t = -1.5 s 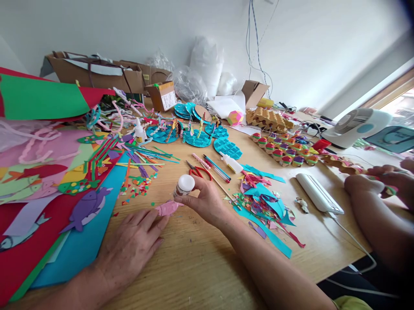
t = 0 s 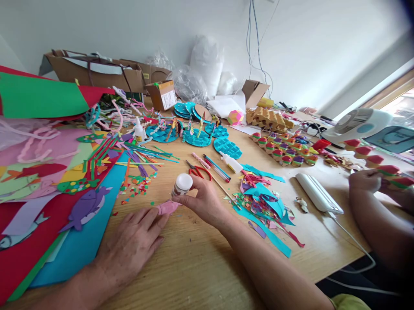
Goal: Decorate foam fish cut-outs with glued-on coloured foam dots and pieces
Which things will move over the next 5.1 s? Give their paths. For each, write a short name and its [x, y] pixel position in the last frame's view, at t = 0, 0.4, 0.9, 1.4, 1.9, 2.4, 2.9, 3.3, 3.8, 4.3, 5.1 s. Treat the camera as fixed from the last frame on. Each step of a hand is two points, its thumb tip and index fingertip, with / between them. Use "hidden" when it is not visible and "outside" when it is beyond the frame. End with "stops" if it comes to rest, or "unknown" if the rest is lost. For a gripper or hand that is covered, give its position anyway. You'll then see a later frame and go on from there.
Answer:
white glue bottle with printed label: [182, 185] [184, 185] [180, 187] [174, 193] [171, 195] [170, 197] [170, 198] [172, 193] [171, 192] [177, 188] [180, 186]
left hand: [158, 233]/[170, 216] [158, 232]/[170, 216] [158, 232]/[169, 217] [158, 233]/[168, 218] [158, 230]/[164, 221] stops
right hand: [171, 197]/[176, 192] [174, 198]/[177, 194] [170, 202]/[175, 195] [162, 208]/[169, 200] [159, 212]/[165, 202] [157, 215]/[163, 205] [158, 214]/[164, 205] [159, 208]/[165, 199] [158, 207]/[164, 199] [163, 204]/[168, 197] [169, 201]/[173, 194]

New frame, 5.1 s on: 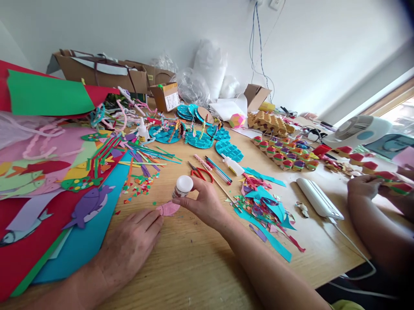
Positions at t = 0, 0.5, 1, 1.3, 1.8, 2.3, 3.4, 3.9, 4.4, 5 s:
white glue bottle with printed label: [183, 187] [188, 186] [186, 189] [188, 188] [191, 185] [189, 188] [181, 192] [176, 191] [179, 192] [180, 194]
left hand: [156, 227]/[164, 223] [157, 228]/[164, 223] [159, 229]/[167, 220] [159, 228]/[168, 220] [159, 228]/[167, 222] [159, 231]/[171, 219] stops
right hand: [172, 201]/[176, 195] [177, 201]/[180, 195] [177, 204]/[181, 198] [177, 203]/[181, 197] [181, 198]/[184, 193] [178, 200]/[182, 197] [169, 205]/[174, 198] [163, 205]/[169, 198] [166, 207]/[173, 199] [171, 208]/[176, 201]

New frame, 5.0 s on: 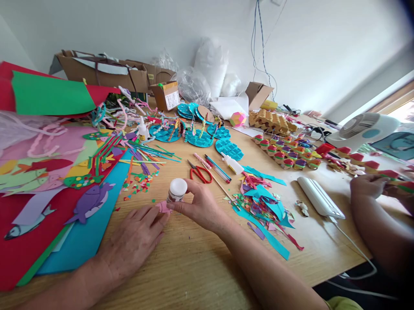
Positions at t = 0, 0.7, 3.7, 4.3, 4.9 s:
white glue bottle with printed label: [177, 191] [198, 173] [201, 147] stops
right hand: [168, 205]/[174, 198] [191, 180]/[193, 174] [203, 170]/[201, 174] [204, 216]/[200, 217] [199, 222]/[198, 222]

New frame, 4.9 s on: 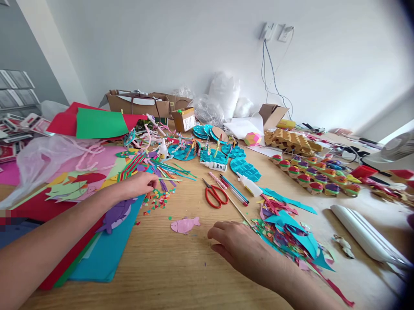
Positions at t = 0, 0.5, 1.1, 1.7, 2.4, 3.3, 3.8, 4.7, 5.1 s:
left hand: [151, 189]/[154, 190] [156, 187]/[155, 188] [166, 187]/[164, 186] [170, 189]/[169, 188] [172, 189]/[172, 187] [166, 233]/[172, 243] [168, 234]/[174, 240] stops
right hand: [216, 246]/[214, 247] [203, 234]/[199, 233] [177, 191]/[173, 190] [173, 188]/[170, 191] [175, 189]/[176, 190] [187, 219]/[181, 222] stops

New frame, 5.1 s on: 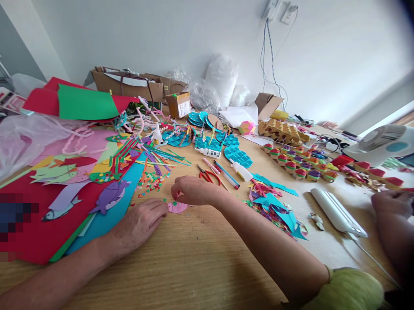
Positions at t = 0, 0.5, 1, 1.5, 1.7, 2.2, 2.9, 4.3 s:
small green foam dot: hidden hidden hidden hidden [165, 208] [172, 208] [183, 206] hidden
left hand: [163, 213]/[169, 218] [164, 212]/[169, 218] [164, 212]/[169, 217] [162, 211]/[166, 217] [164, 209]/[166, 213] [176, 208]/[171, 206] [166, 209]/[171, 212] [162, 212]/[171, 211]
right hand: [181, 199]/[175, 202] [179, 201]/[173, 205] [180, 201]/[173, 205] [180, 199]/[174, 203] [175, 207]/[170, 209] [176, 209]/[173, 211] [189, 205]/[184, 208] [185, 206]/[183, 209]

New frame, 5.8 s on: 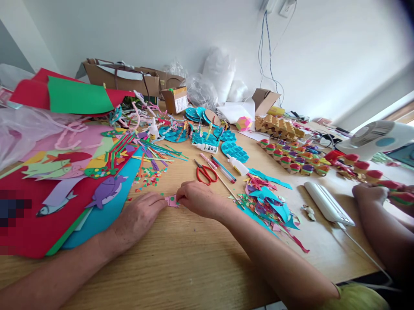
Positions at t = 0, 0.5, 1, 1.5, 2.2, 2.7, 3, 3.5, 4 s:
left hand: [160, 206]/[169, 205] [160, 206]/[169, 205] [160, 206]/[169, 205] [157, 207]/[169, 209] [149, 203]/[162, 207] [151, 202]/[162, 208] [155, 192]/[159, 191] [155, 182]/[154, 186] [148, 185]/[152, 189]
right hand: [182, 200]/[177, 203] [182, 200]/[177, 202] [182, 200]/[177, 204] [184, 188]/[181, 192] [163, 174]/[159, 176] [166, 175]/[164, 177] [163, 175]/[163, 178] [156, 182]/[153, 184] [193, 170]/[189, 174]

